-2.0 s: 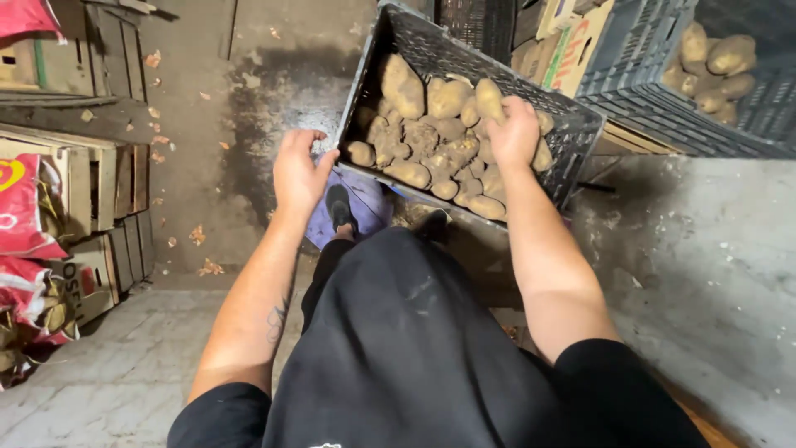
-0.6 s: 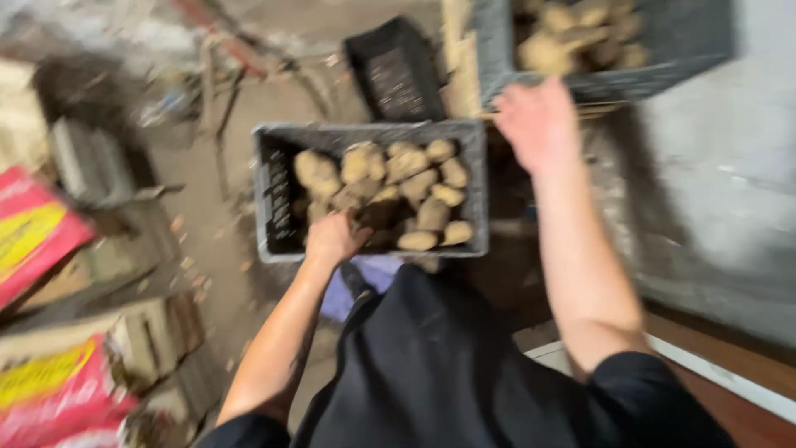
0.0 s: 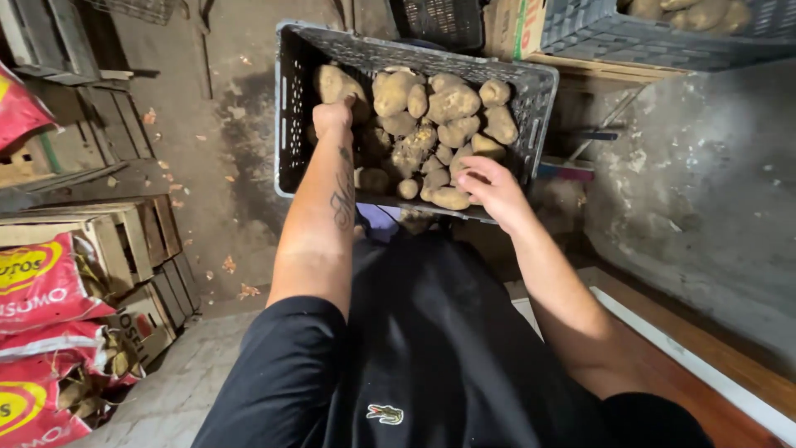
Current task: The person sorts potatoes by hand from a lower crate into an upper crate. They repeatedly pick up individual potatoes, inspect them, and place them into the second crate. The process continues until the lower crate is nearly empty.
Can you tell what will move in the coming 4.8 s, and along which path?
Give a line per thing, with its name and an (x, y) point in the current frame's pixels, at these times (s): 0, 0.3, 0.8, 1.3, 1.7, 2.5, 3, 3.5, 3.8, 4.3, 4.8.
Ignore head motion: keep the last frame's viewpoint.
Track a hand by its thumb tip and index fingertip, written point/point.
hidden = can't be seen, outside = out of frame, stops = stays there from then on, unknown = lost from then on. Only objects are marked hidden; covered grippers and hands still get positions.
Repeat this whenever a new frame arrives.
large long pale potato: (338, 88) (344, 80) (357, 88) (560, 73) hidden hidden hidden hidden hidden hidden hidden
broad dusty potato: (453, 103) (453, 103) (453, 103) (453, 103) (453, 103) (490, 115) hidden hidden hidden hidden hidden
knobbly dirt-crusted potato: (414, 147) (414, 147) (414, 147) (414, 147) (414, 147) (414, 147) (414, 147) (418, 153) (430, 159) (498, 108) (529, 95)
left hand: (356, 96)/(336, 109) (356, 86)/(339, 101) (352, 98)/(349, 102) (381, 166)/(344, 104) (303, 187)/(266, 151) (304, 187)/(268, 152) (304, 185)/(274, 159) (302, 190)/(274, 160) (301, 191)/(274, 159) (305, 186)/(277, 158) (302, 179)/(271, 156)
right hand: (459, 178)/(461, 161) (463, 181)/(460, 163) (441, 166)/(444, 145) (565, 88)/(558, 86) (503, 112)/(514, 81) (499, 123)/(509, 128) (606, 47)/(599, 36) (434, 160)/(426, 129) (440, 180)/(433, 147) (502, 121)/(517, 102) (543, 105)/(557, 92)

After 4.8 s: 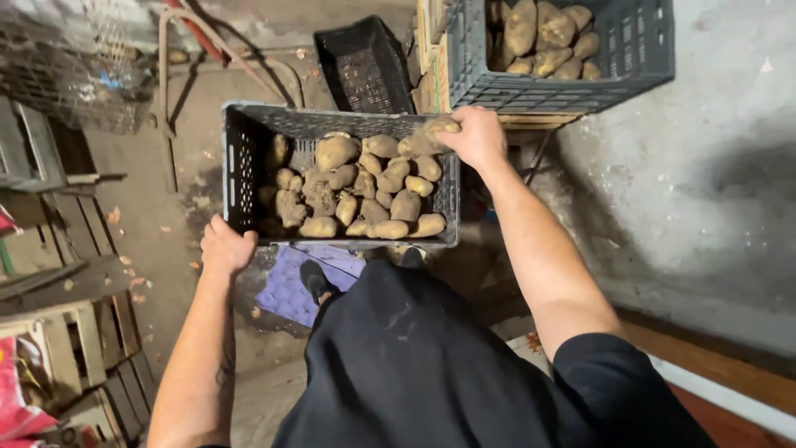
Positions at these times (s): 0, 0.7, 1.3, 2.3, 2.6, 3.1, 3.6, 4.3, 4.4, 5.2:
lumpy yellow-patched potato: (290, 208) (290, 208) (290, 208) (290, 194) (291, 189) (366, 168) outside hidden hidden hidden
left hand: (249, 233)/(220, 217) (250, 234)/(210, 208) (251, 233)/(214, 202) (294, 205)/(291, 200) (278, 187)/(275, 177) (341, 197)/(309, 153) (331, 225)/(310, 201) (333, 196)/(320, 181) (324, 192)/(314, 184) (248, 194)/(227, 190)
right hand: (438, 138)/(447, 128) (590, 43)/(601, 47) (379, 231)/(391, 223) (420, 193)/(424, 186) (378, 197)/(374, 185) (384, 180)/(387, 181) (530, 68)/(533, 71) (471, 188)/(461, 186) (464, 188)/(454, 185) (435, 185)/(442, 167)

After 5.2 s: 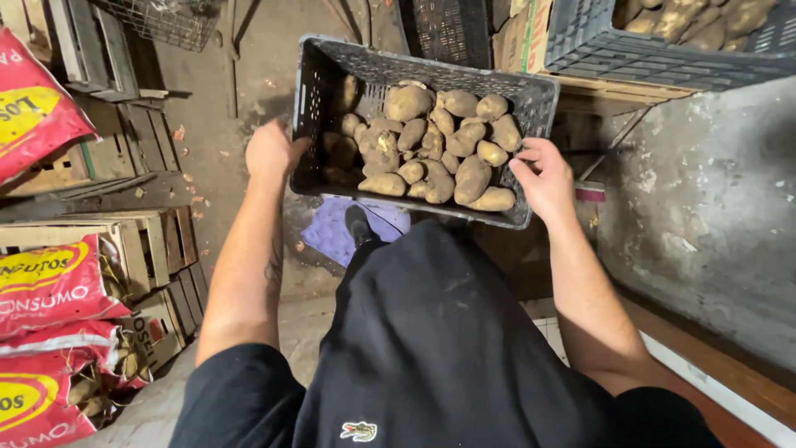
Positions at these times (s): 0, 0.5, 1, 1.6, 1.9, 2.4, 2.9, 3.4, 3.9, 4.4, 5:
smooth oblong pale potato: (493, 199) (493, 199) (493, 199) (493, 199) (493, 199) (493, 199) (476, 199) (479, 193) (655, 73) hidden hidden
brown oval potato: (465, 138) (430, 138) (486, 102) hidden hidden hidden hidden hidden hidden hidden hidden
thick brown oblong potato: (471, 179) (471, 179) (471, 179) (467, 183) (469, 181) (699, 4) hidden hidden hidden hidden hidden
tapered tan potato: (382, 184) (382, 184) (382, 184) (382, 184) (382, 184) (382, 184) (382, 184) (370, 175) (399, 175) (786, 63) hidden
left hand: (310, 143)/(290, 135) (297, 157)/(293, 144) (293, 164)/(292, 156) (294, 166)/(295, 157) (296, 168)/(296, 156) (296, 169)/(294, 161) (297, 166)/(293, 161) (382, 185)/(380, 184) (395, 178)/(381, 171) (728, 49)/(704, 56) (310, 154)/(302, 142)
right hand: (512, 163)/(524, 143) (412, 155)/(401, 134) (500, 96)/(502, 103) (470, 182)/(462, 175) (476, 196)/(461, 177) (709, 22)/(683, 44) (482, 206)/(482, 193) (487, 203)/(483, 179) (682, 96)/(664, 92) (581, 155)/(569, 158) (631, 192)/(619, 193)

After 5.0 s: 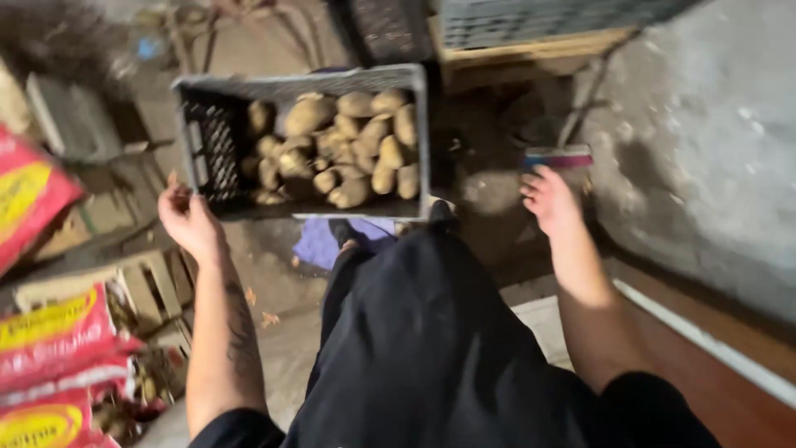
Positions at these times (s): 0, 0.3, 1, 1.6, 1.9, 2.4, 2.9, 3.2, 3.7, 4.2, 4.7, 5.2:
large round potato: (308, 116) (308, 116) (312, 118) (348, 77) hidden hidden hidden hidden hidden hidden hidden hidden
plump brown potato: hidden hidden hidden hidden (349, 131) (370, 127) (337, 123) (438, 32) hidden hidden hidden hidden
bumpy tan potato: hidden hidden hidden hidden hidden hidden hidden (372, 127) (367, 118) (361, 109) outside hidden
left hand: (195, 194)/(183, 186) (193, 189)/(200, 191) (206, 202)/(193, 184) (199, 213)/(189, 197) (213, 208)/(184, 184) (207, 209)/(179, 182) (192, 217)/(165, 184) (223, 208)/(191, 179) (216, 210)/(186, 183) (217, 207)/(181, 184) (226, 206)/(180, 181) (228, 209)/(180, 186)
right hand: (542, 167)/(535, 169) (371, 143)/(368, 130) (305, 120)/(302, 110) (349, 88)/(358, 69) outside (347, 152)/(354, 114) (332, 122)/(359, 97) (438, 20)/(477, 12) (365, 116)/(369, 118) (371, 129)/(369, 124) outside (327, 187)/(342, 171)

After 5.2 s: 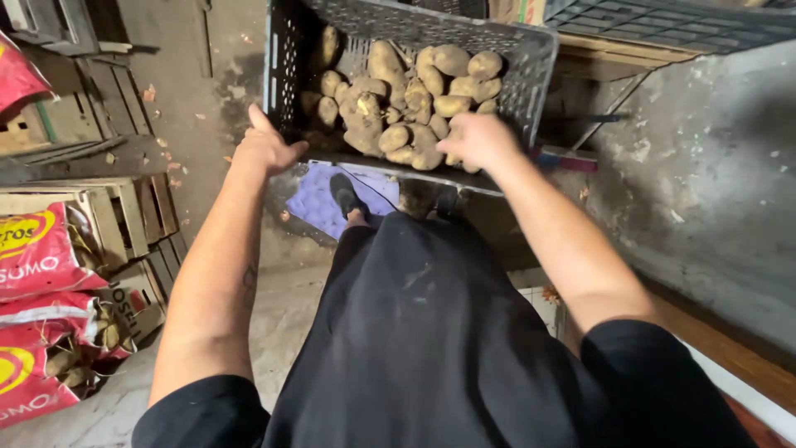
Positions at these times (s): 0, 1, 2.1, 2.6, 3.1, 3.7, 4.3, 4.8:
curved lumpy potato: (424, 147) (407, 146) hidden hidden hidden hidden hidden hidden
large knobbly potato with yellow scar: (363, 119) (363, 119) (363, 119) (362, 125) (576, 30) hidden hidden hidden
dusty oblong potato: hidden hidden hidden hidden (358, 93) (358, 93) (356, 94) (388, 80)
right hand: (436, 146)/(449, 131) (413, 158)/(417, 131) (395, 102)/(390, 78) (358, 139)/(346, 116) (592, 49)/(615, 44) (554, 61)/(596, 38) (371, 112)/(359, 78) (387, 107)/(403, 70)

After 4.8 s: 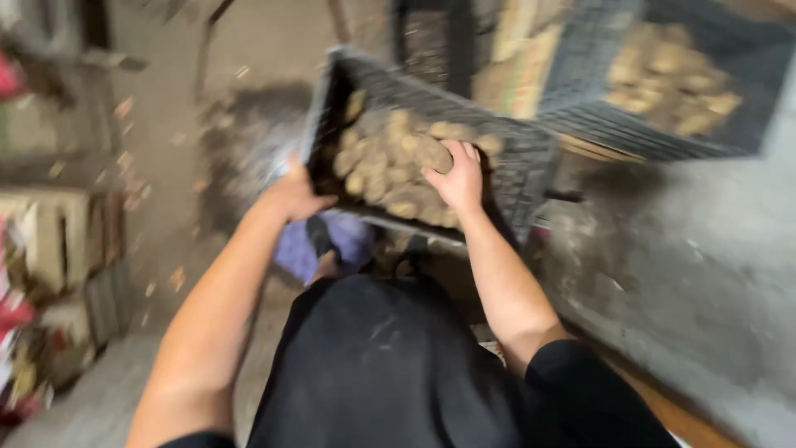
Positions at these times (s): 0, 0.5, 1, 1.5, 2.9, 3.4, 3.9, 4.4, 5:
dusty oblong potato: (430, 153) (705, 86) hidden hidden hidden hidden hidden hidden hidden
very long large potato: (399, 132) (399, 132) (399, 132) (402, 139) (712, 85) (636, 76) (636, 76) hidden hidden
long knobbly brown potato: hidden (377, 167) (377, 167) (377, 167) (377, 167) (377, 167) (377, 167) (382, 170) (402, 151)
left hand: (343, 195)/(299, 149) (336, 198)/(283, 141) (335, 203)/(278, 147) (331, 206)/(290, 154) (331, 198)/(278, 143) (328, 200)/(272, 149) (335, 206)/(279, 152) (334, 205)/(292, 158) (338, 196)/(295, 148)
right hand: (425, 175)/(443, 146) (710, 103)/(773, 61) (544, 139)/(542, 143) (388, 129)/(407, 128) (703, 87)/(763, 80) (671, 86)/(685, 85) (475, 174)/(479, 159) (380, 159)/(380, 135) (413, 165)/(405, 139)

